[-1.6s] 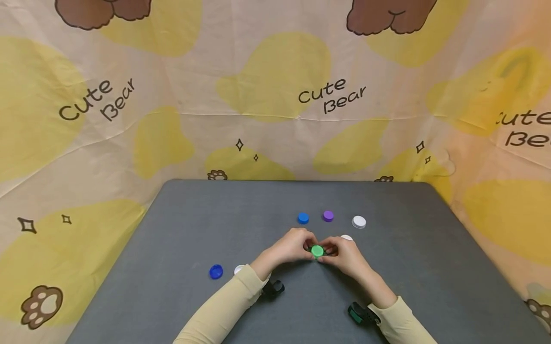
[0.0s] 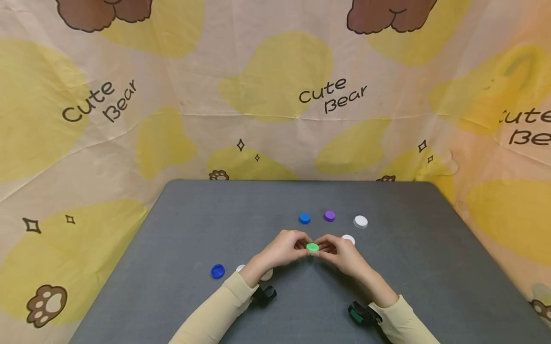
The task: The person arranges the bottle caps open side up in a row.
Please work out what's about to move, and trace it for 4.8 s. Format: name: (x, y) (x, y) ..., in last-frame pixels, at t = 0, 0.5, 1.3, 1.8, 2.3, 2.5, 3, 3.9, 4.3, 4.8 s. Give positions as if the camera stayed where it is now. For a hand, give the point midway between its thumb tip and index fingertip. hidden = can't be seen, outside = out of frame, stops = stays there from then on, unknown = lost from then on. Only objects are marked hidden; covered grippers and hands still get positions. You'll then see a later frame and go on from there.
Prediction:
green bottle cap: (313, 247) (312, 245) (314, 248) (309, 249) (304, 258) (301, 260) (296, 267) (290, 272) stops
left hand: (310, 251) (310, 249) (312, 250) (307, 253) (301, 262) (298, 265) (292, 271) (287, 275) (286, 276) (287, 251)
right hand: (310, 250) (311, 246) (314, 246) (309, 248) (303, 262) (301, 264) (296, 271) (291, 275) (290, 277) (297, 256)

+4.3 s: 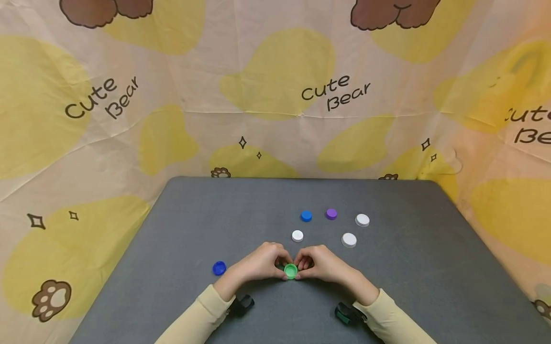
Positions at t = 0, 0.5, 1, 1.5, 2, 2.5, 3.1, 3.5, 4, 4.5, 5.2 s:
small white bottle cap: (297, 235) (297, 235) (297, 235) (297, 235) (297, 235) (296, 236) (297, 242) (298, 245) (300, 245) (302, 246) (304, 248)
left hand: (287, 274) (289, 249) (291, 236) (293, 238) (292, 238) (293, 239) (293, 245) (295, 248) (298, 248) (298, 248) (302, 250)
right hand: (292, 274) (299, 254) (299, 237) (295, 238) (294, 239) (294, 239) (294, 245) (294, 248) (298, 246) (301, 246) (303, 247)

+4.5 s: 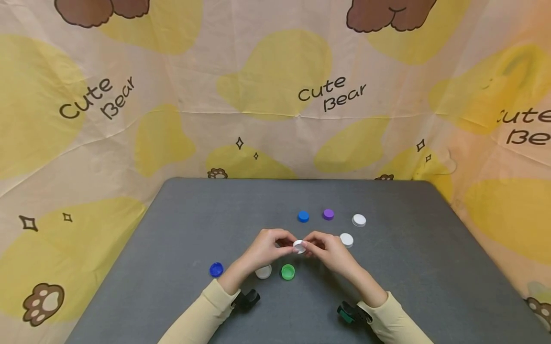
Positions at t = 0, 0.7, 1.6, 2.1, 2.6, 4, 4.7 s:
small white bottle cap: (299, 247) (301, 248) (306, 252) (310, 260) (312, 266) (309, 273) (310, 273)
left hand: (296, 249) (299, 251) (303, 256) (308, 264) (310, 270) (307, 274) (301, 230)
right hand: (298, 246) (300, 248) (303, 257) (308, 264) (311, 271) (310, 273) (307, 231)

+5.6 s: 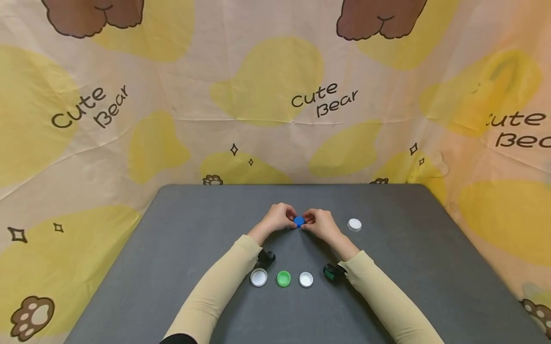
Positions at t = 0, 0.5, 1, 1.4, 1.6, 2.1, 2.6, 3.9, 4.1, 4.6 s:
light blue bottle cap: (299, 221) (299, 222) (299, 222) (301, 226) (302, 230) (302, 239) (304, 247) (310, 253) stops
left hand: (294, 222) (294, 223) (295, 225) (297, 229) (298, 233) (298, 243) (300, 250) (308, 259) (309, 258) (312, 258)
right hand: (299, 222) (298, 223) (297, 224) (299, 229) (299, 233) (300, 242) (301, 250) (310, 255) stops

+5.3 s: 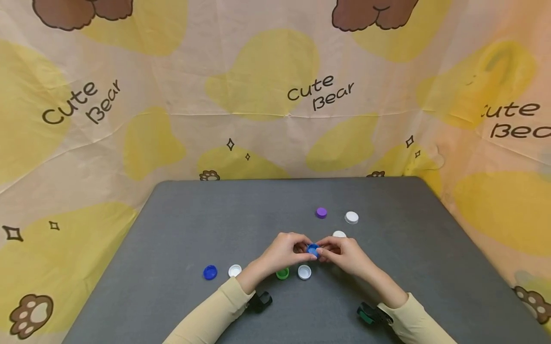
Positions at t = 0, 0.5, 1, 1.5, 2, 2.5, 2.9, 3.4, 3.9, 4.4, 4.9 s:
light blue bottle cap: (313, 251) (320, 258) (326, 265) (326, 270) stops
left hand: (312, 255) (319, 262) (324, 269) (323, 273) (324, 274) (323, 270) (328, 244) (334, 233) (335, 237) (334, 240) (336, 236)
right hand: (312, 251) (319, 262) (326, 269) (326, 272) (326, 274) (327, 271) (336, 250) (343, 237) stops

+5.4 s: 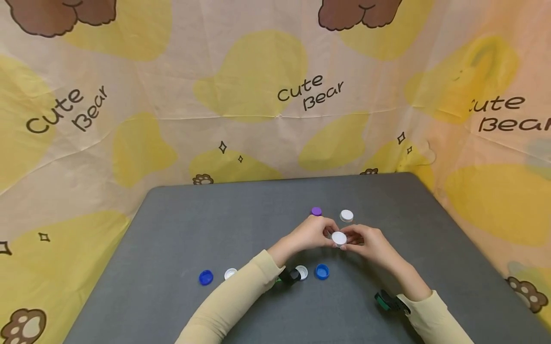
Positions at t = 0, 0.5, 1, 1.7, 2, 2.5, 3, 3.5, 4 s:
large white bottle cap: (339, 238) (339, 247) (341, 248) (345, 251) (346, 251) (344, 254) (345, 258) (345, 263) (345, 267)
left hand: (335, 242) (336, 251) (338, 253) (342, 250) (344, 252) (343, 257) (343, 261) (343, 267) (342, 272)
right hand: (337, 242) (338, 250) (342, 250) (347, 250) (347, 251) (346, 251) (345, 260) (346, 267) (346, 271)

